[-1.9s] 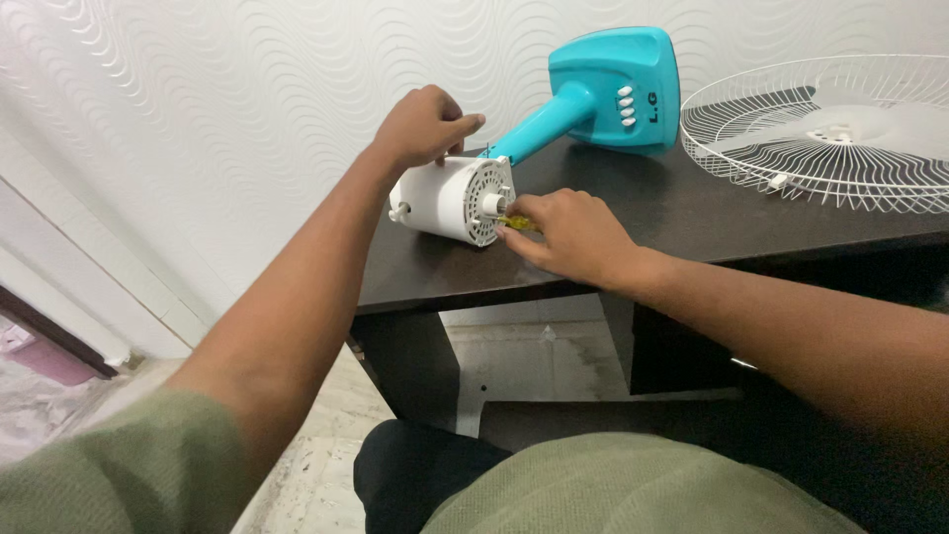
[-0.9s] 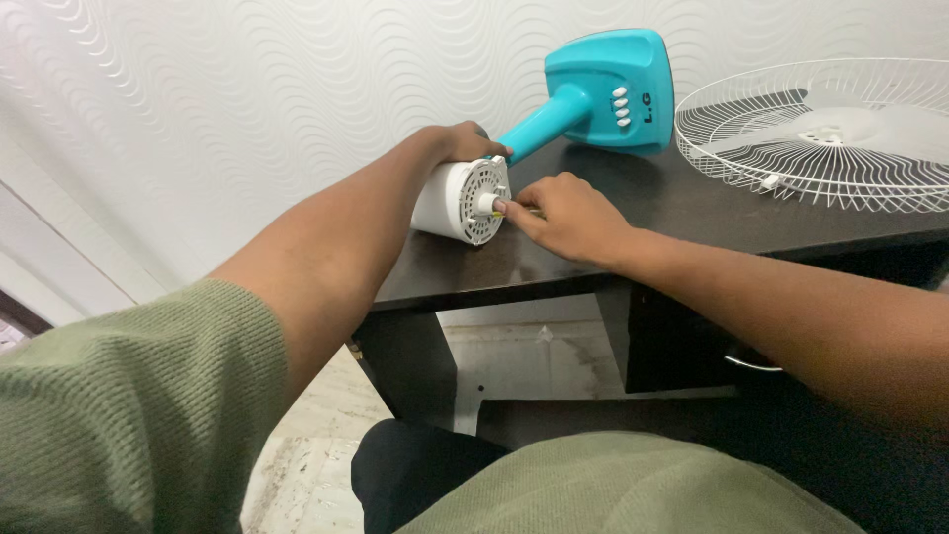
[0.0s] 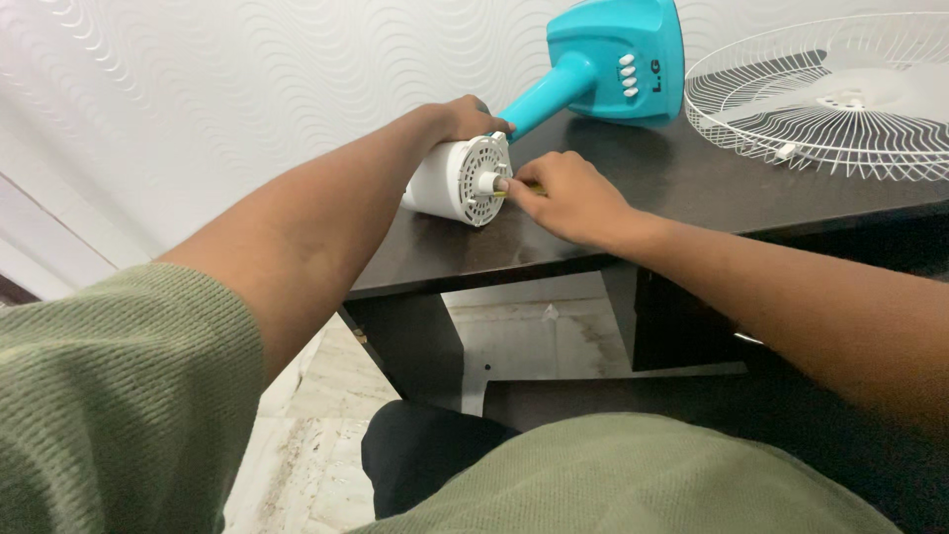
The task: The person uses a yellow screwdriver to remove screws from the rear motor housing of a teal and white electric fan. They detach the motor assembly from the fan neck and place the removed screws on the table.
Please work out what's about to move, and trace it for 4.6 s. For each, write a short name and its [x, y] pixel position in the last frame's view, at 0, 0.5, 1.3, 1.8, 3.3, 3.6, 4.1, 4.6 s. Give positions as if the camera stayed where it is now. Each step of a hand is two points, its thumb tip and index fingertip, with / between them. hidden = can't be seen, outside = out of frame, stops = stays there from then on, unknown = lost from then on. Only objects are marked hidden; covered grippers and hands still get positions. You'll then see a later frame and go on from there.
yellow screwdriver: [523, 190] [528, 187] [523, 191] [523, 195] [544, 198] [564, 195] [524, 196] [520, 201]
right hand: [507, 191]/[523, 197] [501, 194]/[510, 191] [506, 190]/[529, 202] [501, 194]/[508, 192] [515, 194]/[524, 200] [532, 195]/[522, 175] [529, 192]/[516, 189] [524, 195]/[512, 193]

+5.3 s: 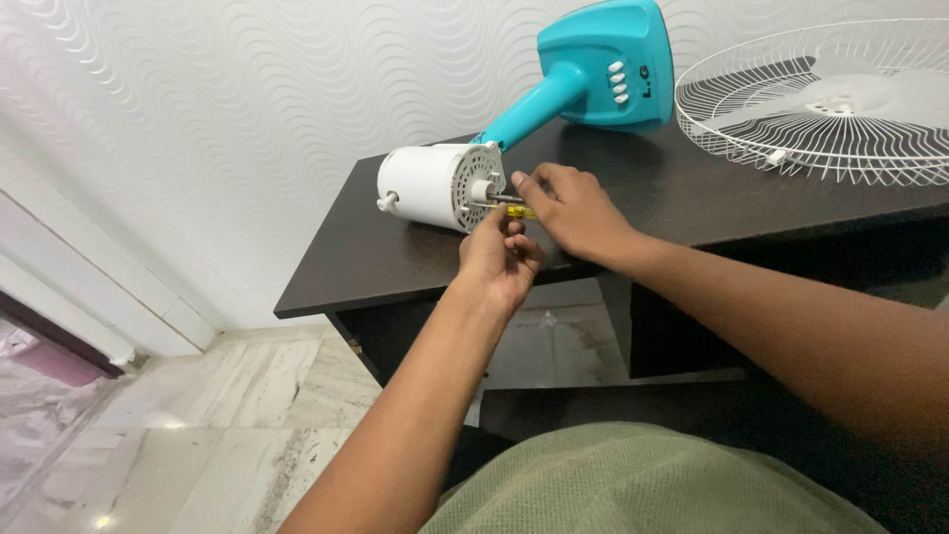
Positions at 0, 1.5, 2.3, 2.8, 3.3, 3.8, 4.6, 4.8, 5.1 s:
yellow screwdriver: [515, 211] [517, 205] [520, 204] [521, 201] [518, 197] stops
left hand: [499, 204]/[513, 213] [502, 185]/[514, 206] [503, 189]/[517, 205] [503, 185]/[516, 200] [499, 185]/[510, 198] stops
right hand: [516, 179]/[532, 197] [527, 196]/[531, 193] [531, 200]/[534, 198] [526, 209]/[527, 191] [535, 196]/[541, 185] [535, 199]/[536, 181] [536, 197]/[537, 189] [532, 200]/[527, 179] [533, 196]/[525, 179]

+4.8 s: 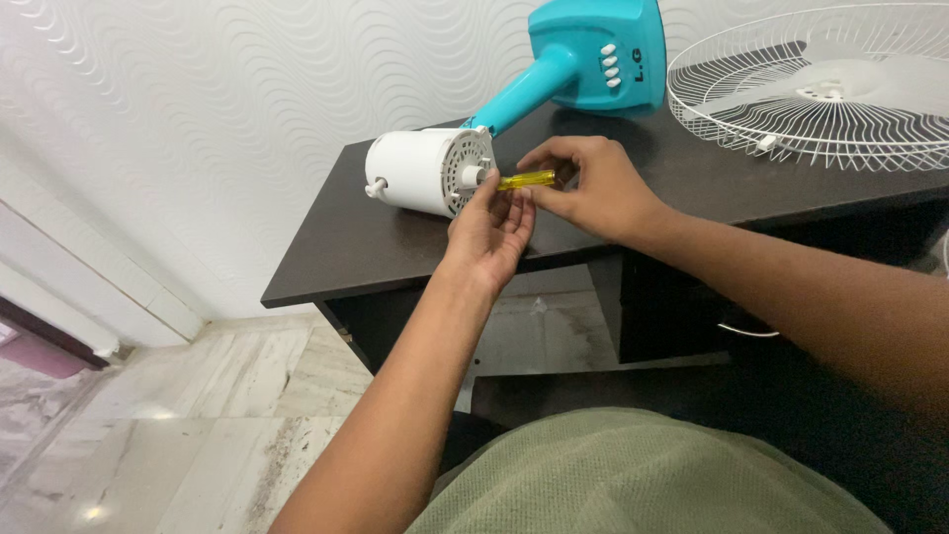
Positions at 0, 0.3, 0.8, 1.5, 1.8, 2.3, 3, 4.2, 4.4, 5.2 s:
yellow screwdriver: [516, 181] [515, 181] [518, 180] [505, 142] [499, 130] [482, 142] [476, 155] [510, 183] stops
left hand: [493, 172]/[505, 181] [492, 175]/[505, 182] [495, 178]/[507, 184] [427, 74]/[418, 89] [475, 91]/[455, 114] [476, 116]/[454, 127] [471, 121]/[452, 128] [477, 133]/[454, 132] stops
right hand: [527, 188]/[522, 167] [527, 184]/[520, 166] [536, 187]/[524, 170] [509, 125]/[504, 118] [501, 109]/[498, 101] [486, 122]/[483, 117] [482, 145]/[479, 136] [523, 169]/[538, 177] [521, 172]/[535, 179] [511, 175]/[526, 174]

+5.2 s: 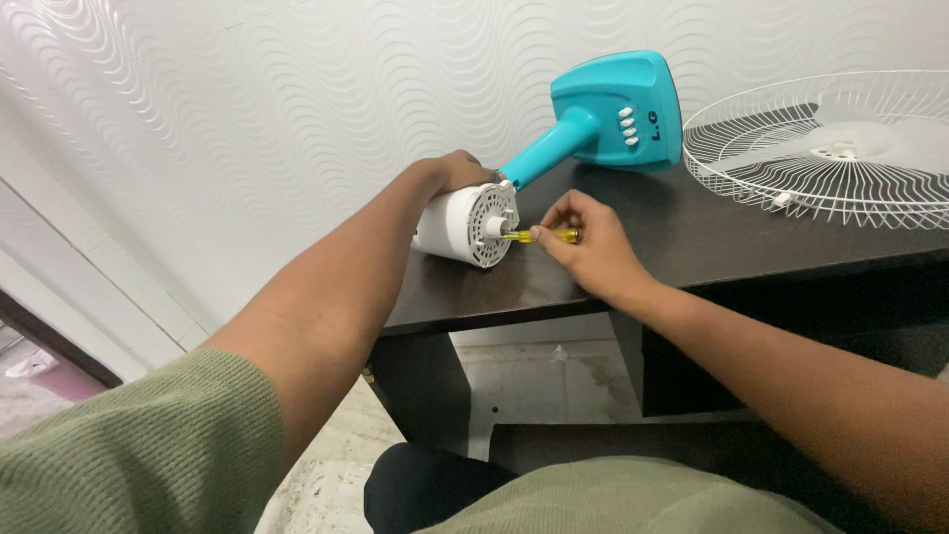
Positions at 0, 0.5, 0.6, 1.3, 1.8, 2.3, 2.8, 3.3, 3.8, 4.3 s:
yellow screwdriver: [526, 236] [517, 245] [514, 246] [533, 247] [532, 248] [533, 243] [533, 237] [533, 236] [525, 237] [531, 206]
right hand: [532, 228]/[546, 227] [507, 256]/[515, 240] [503, 254]/[512, 239] [518, 247]/[525, 247] [515, 249]/[519, 246] [515, 239]/[526, 239] [515, 242]/[527, 242] [511, 243]/[526, 241] [516, 251]/[510, 233] [512, 210]/[519, 201]

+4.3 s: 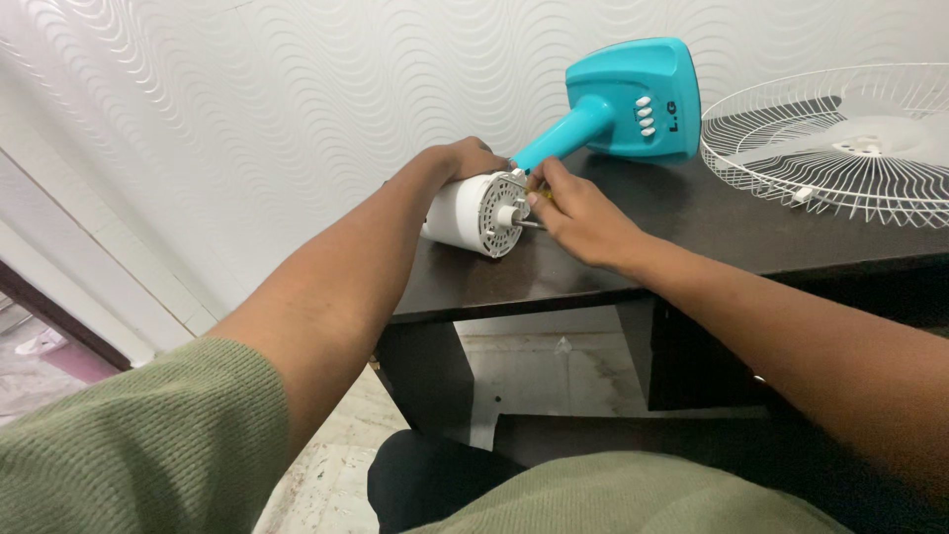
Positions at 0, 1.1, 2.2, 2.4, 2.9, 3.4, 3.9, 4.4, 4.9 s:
yellow screwdriver: [543, 193] hidden [547, 228] [542, 233] [533, 237] [530, 237] [532, 239] [536, 241] [541, 235]
left hand: [512, 171]/[494, 171] [513, 170]/[492, 170] [512, 169]/[490, 168] [513, 169]/[491, 170] [512, 168]/[489, 165] [510, 168]/[487, 165] [510, 166]/[487, 163] [503, 151]/[484, 152] [485, 129]/[480, 140]
right hand: [524, 196]/[531, 187] [500, 237]/[506, 221] [533, 239]/[524, 223] [530, 244]/[523, 229] [526, 249]/[528, 236] [523, 250]/[522, 237] [523, 250]/[520, 235] [530, 249]/[525, 238] [533, 246]/[531, 230]

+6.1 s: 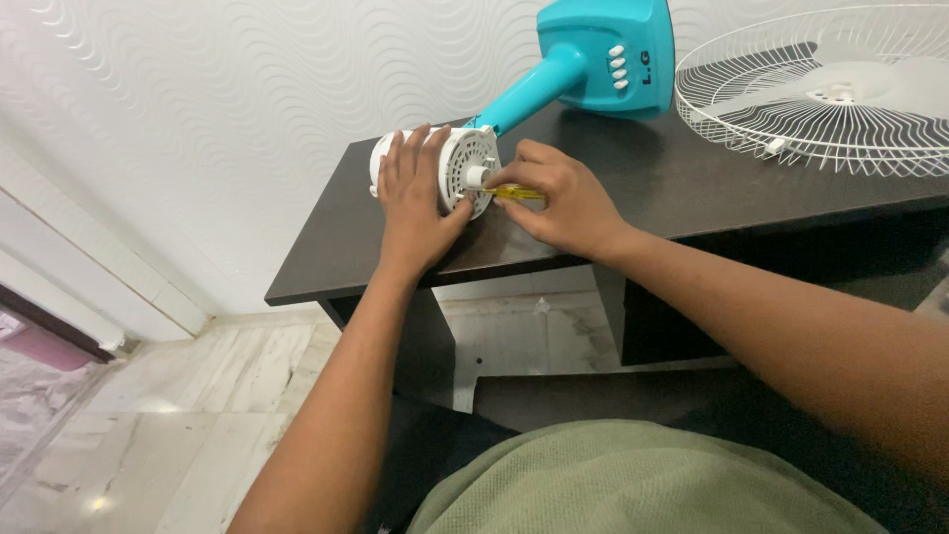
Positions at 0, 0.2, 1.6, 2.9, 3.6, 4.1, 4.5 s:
yellow screwdriver: [509, 191] [510, 192] [516, 193] [511, 184] [469, 175] [470, 176] [511, 179]
left hand: [471, 202]/[444, 130] [473, 204]/[444, 130] [503, 112]/[477, 142] [499, 115]/[474, 150] [497, 118]/[474, 144] stops
right hand: [502, 205]/[493, 184] [502, 189]/[509, 191] [500, 203]/[513, 197] [498, 186]/[490, 177] [463, 201]/[464, 180] [463, 199]/[466, 185] [499, 188]/[502, 171]

